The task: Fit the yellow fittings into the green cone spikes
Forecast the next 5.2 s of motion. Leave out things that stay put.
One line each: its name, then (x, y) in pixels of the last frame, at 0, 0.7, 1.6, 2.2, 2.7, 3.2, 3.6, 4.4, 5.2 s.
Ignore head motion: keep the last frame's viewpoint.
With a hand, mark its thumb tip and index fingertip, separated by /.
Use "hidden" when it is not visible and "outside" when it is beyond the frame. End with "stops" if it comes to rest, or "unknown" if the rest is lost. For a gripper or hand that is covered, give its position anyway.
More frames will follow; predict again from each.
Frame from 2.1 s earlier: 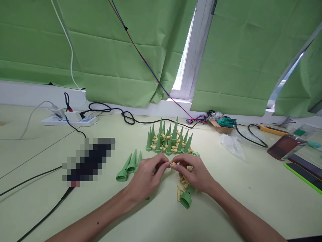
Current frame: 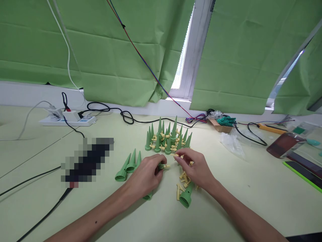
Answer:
small yellow valve fitting: (176, 155) (175, 155) (171, 160) (171, 160) (171, 160) stops
left hand: (160, 169)/(167, 169) (164, 165)/(172, 166) (165, 162)/(170, 163) (166, 163)/(170, 164) (166, 163)/(171, 164) (167, 163)/(172, 164) (168, 163)/(171, 165) (169, 165)/(173, 167) (169, 165)/(173, 166)
right hand: (176, 157)/(176, 157) (177, 156)/(175, 157) (177, 160)/(175, 161) (175, 162)/(173, 162) (174, 162)/(172, 162) (174, 161)/(171, 161) (173, 162)/(171, 163) (174, 159)/(177, 169) (174, 159)/(180, 170)

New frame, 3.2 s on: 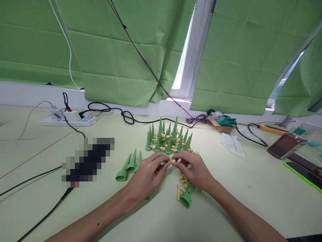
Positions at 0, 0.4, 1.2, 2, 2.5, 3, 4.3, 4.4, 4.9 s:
right hand: (174, 162)/(171, 162) (174, 162)/(172, 164) (175, 160)/(178, 169) (175, 160)/(180, 171) (174, 162)/(171, 163) (175, 159)/(181, 171) (175, 160)/(175, 166) (175, 161)/(172, 161) (176, 161)/(175, 167)

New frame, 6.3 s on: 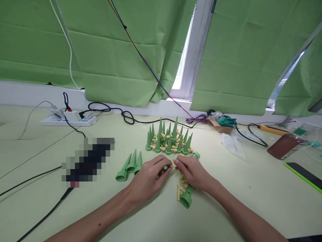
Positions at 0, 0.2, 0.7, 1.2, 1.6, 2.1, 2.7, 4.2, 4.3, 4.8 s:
right hand: (176, 161)/(180, 171) (176, 160)/(179, 170) (176, 162)/(174, 166) (175, 161)/(178, 169) (176, 162)/(174, 166) (176, 162)/(175, 168) (176, 162)/(176, 169) (176, 163)/(178, 171) (176, 162)/(179, 171) (176, 162)/(184, 172)

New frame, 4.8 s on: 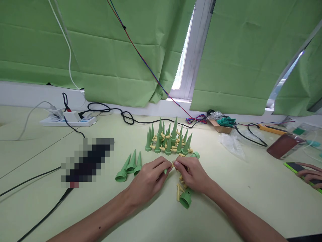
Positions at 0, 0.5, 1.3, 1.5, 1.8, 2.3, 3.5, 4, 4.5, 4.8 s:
green cone spike with yellow fitting: (165, 171) (165, 172) (166, 172) (165, 173) (165, 170) (165, 167) (183, 128) (181, 136) stops
left hand: (167, 170)/(174, 170) (167, 170)/(173, 171) (166, 170)/(174, 171) (166, 170)/(174, 171) (168, 169)/(173, 171) (166, 171)/(171, 163) (170, 170)/(171, 170) (169, 170)/(170, 173) (168, 173)/(171, 177) (168, 172)/(170, 178)
right hand: (175, 162)/(184, 172) (175, 163)/(183, 173) (175, 162)/(183, 173) (174, 162)/(183, 173) (174, 159)/(183, 171) (171, 171)/(169, 164) (184, 121)/(189, 126) (182, 129)/(186, 134) (182, 132)/(186, 138) (181, 132)/(184, 135)

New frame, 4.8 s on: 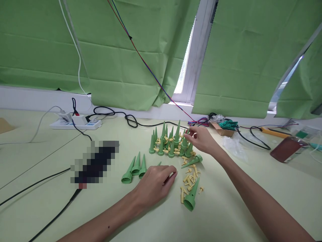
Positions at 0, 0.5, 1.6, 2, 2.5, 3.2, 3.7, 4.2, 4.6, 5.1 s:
green cone spike: (158, 165) (158, 165) (150, 179) (149, 179) (173, 165) (171, 162) (169, 163) stops
left hand: (173, 174)/(175, 179) (180, 183)/(176, 191) (185, 203)/(175, 212) (187, 203)/(175, 212) (173, 169)/(172, 160) (171, 168)/(171, 168) (170, 166)/(168, 171) (168, 167)/(166, 171) (170, 164)/(169, 165) (167, 161)/(165, 162)
right hand: (184, 134)/(187, 138) (174, 144)/(173, 144) (163, 178)/(160, 178) (160, 174)/(162, 176) (178, 156)/(176, 157) (188, 151)/(184, 150) (185, 154)/(184, 157) (189, 158)/(188, 162) (188, 159)/(188, 163) (185, 158)/(184, 161)

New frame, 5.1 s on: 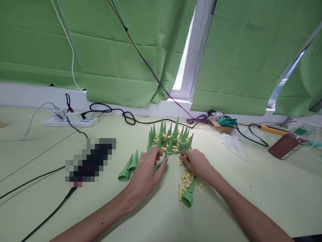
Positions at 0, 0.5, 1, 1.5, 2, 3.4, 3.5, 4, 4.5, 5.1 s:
small yellow valve fitting: (181, 160) (179, 162) (178, 161) (176, 153) (174, 161) (172, 157) (172, 156) (176, 151) (175, 152) (170, 158)
left hand: (165, 159)/(162, 160) (167, 161)/(158, 173) (168, 163)/(158, 175) (170, 166)/(167, 169) (170, 167)/(169, 173) (166, 161)/(171, 161) (166, 160)/(169, 160) (166, 164)/(166, 160) (164, 159)/(163, 163) (167, 157)/(162, 163)
right hand: (183, 156)/(182, 159) (179, 158)/(180, 159) (179, 157)/(179, 158) (176, 154)/(178, 156) (175, 158)/(176, 159) (175, 156)/(175, 160) (176, 155)/(176, 159) (178, 151)/(178, 156) (177, 152)/(176, 158) (174, 157)/(175, 163)

